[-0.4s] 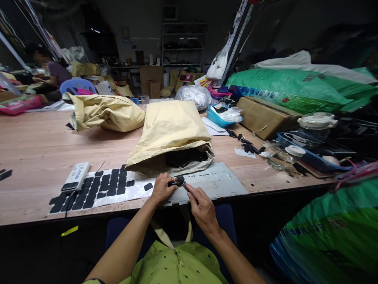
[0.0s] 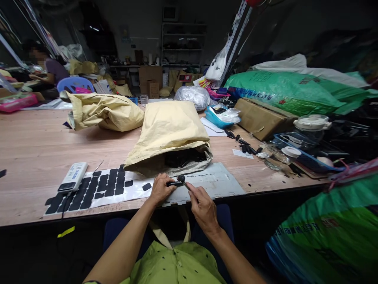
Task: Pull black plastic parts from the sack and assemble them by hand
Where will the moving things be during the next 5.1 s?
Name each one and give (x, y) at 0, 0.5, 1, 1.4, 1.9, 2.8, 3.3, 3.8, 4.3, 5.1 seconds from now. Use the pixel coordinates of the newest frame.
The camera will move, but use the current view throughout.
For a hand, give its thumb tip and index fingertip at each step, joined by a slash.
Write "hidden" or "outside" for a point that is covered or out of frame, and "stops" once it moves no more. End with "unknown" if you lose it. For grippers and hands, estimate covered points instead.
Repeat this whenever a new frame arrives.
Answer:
small hammer with black handle: (182, 181) (194, 166) (193, 166) (193, 165) (192, 166) (193, 165) (182, 180) (184, 180) (194, 162) (195, 163)
black plastic part: (174, 184) (176, 185) (176, 204) hidden hidden hidden hidden hidden hidden hidden
black plastic part: hidden hidden hidden hidden hidden (175, 184) (174, 184) (175, 184) (176, 185) (163, 173)
left hand: (175, 186)/(177, 183) (175, 187)/(176, 184) (175, 207)/(177, 202) (171, 228)/(175, 223) (172, 166)/(174, 162) (176, 186)/(176, 182) (176, 187)/(177, 183) (176, 186)/(177, 183) (177, 187)/(176, 184) (161, 168)/(167, 178)
right hand: (192, 193)/(186, 183) (202, 174)/(198, 167) (200, 174)/(198, 168) (200, 174)/(198, 168) (200, 174)/(198, 168) (200, 174)/(199, 168) (190, 190)/(186, 179) (192, 192)/(186, 181) (202, 171)/(198, 165) (201, 170)/(199, 164)

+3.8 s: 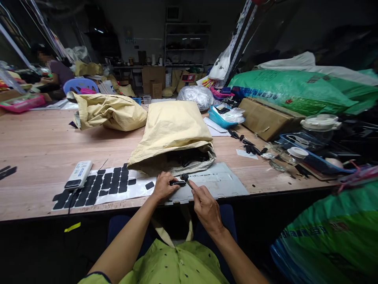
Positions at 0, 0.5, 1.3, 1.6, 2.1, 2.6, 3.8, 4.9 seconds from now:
small hammer with black handle: (186, 179) (196, 162) (198, 163) (198, 163) (198, 161) (199, 160) (196, 165) (193, 171)
black plastic part: (177, 183) (178, 184) (166, 172) (166, 172) (181, 221) hidden hidden hidden
left hand: (178, 186)/(179, 183) (179, 186)/(179, 183) (163, 167)/(169, 178) (163, 166)/(168, 178) (178, 221)/(176, 220) (184, 176)/(184, 173) (178, 187)/(178, 182) (177, 186)/(178, 182)
right hand: (194, 192)/(189, 180) (204, 171)/(201, 165) (204, 170)/(201, 164) (204, 170)/(201, 164) (203, 169)/(201, 163) (203, 169)/(201, 163) (202, 176)/(198, 166) (201, 182)/(197, 173)

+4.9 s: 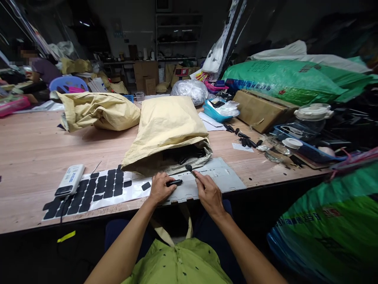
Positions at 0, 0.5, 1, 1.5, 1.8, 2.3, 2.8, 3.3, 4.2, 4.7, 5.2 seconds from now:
small hammer with black handle: (190, 169) (194, 162) (194, 162) (193, 161) (193, 161) (194, 162) (192, 165) (183, 178) (193, 161) stops
black plastic part: (174, 182) (174, 180) (176, 201) hidden hidden hidden hidden hidden hidden hidden hidden
black plastic part: hidden hidden hidden hidden hidden (179, 163) (176, 180) (174, 180) (176, 181) (176, 179) hidden
left hand: (175, 185)/(176, 181) (175, 180)/(175, 181) (177, 200)/(176, 202) (181, 183)/(181, 182) (186, 159)/(184, 158) (180, 166)/(179, 164) (175, 182)/(175, 179) (175, 183)/(176, 178) (175, 183)/(176, 179) (173, 177)/(172, 184) (173, 226)/(173, 222)
right hand: (198, 179)/(194, 170) (202, 170)/(199, 164) (202, 170)/(199, 164) (202, 169)/(199, 163) (201, 169)/(198, 163) (201, 169)/(198, 163) (200, 174)/(195, 165) (191, 189)/(186, 179) (202, 169)/(198, 164) stops

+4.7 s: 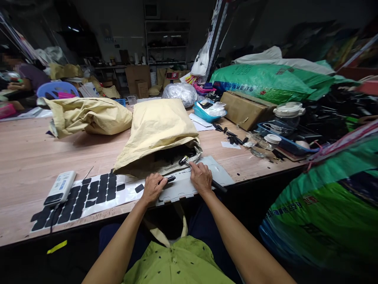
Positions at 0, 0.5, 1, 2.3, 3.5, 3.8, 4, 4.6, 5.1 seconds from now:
small hammer with black handle: (185, 161) (184, 161) (185, 160) (183, 163) (176, 177) (182, 169) (186, 162) stops
left hand: (165, 178)/(165, 185) (168, 226)/(167, 222) (175, 158)/(173, 160) (166, 185)/(166, 181) (167, 186)/(167, 182) (167, 185)/(167, 182) (165, 181)/(166, 181) (163, 181)/(163, 188) (170, 221)/(169, 218)
right hand: (192, 168)/(189, 163) (192, 168)/(189, 163) (192, 168)/(189, 162) (193, 170)/(188, 164) (185, 188)/(179, 179) (190, 179)/(185, 170) (195, 169)/(191, 164) stops

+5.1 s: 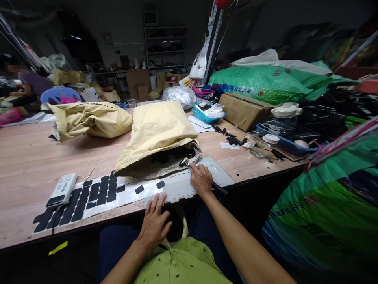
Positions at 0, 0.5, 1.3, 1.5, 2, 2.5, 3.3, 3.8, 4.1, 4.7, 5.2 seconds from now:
small hammer with black handle: (185, 163) (185, 163) (186, 164) (186, 162) (179, 177) (174, 182) (175, 183) (189, 163) stops
left hand: (170, 222)/(169, 219) (168, 161)/(165, 162) (167, 188)/(167, 183) (167, 188)/(167, 184) (167, 188)/(167, 184) (167, 188)/(169, 183) (167, 188)/(169, 183) (167, 186)/(168, 184) (168, 186)/(168, 189) (171, 203)/(171, 198) (155, 156)/(154, 150)
right hand: (193, 170)/(191, 164) (193, 170)/(190, 164) (193, 171)/(191, 166) (193, 171)/(191, 163) (185, 188)/(181, 178) (182, 191)/(176, 182) (184, 192)/(177, 183) (197, 171)/(193, 165) stops

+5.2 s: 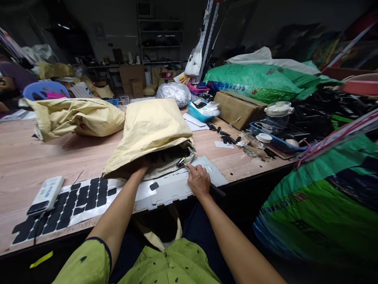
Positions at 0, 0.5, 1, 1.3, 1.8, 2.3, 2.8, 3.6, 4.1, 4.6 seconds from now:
small hammer with black handle: (182, 163) (183, 163) (183, 162) (183, 163) (168, 181) (168, 181) (180, 164) (184, 162) stops
left hand: (149, 156)/(148, 150) (160, 186)/(161, 182) (160, 190)/(161, 185) (162, 189)/(162, 184) (162, 189)/(163, 185) (162, 190)/(163, 185) (162, 187)/(162, 184) (161, 200)/(162, 204) (167, 199)/(167, 194) unknown
right hand: (191, 171)/(187, 164) (191, 171)/(188, 165) (191, 171)/(188, 165) (191, 172)/(188, 165) (177, 191)/(171, 183) (177, 193)/(170, 183) (189, 174)/(185, 166) (192, 170)/(189, 164) stops

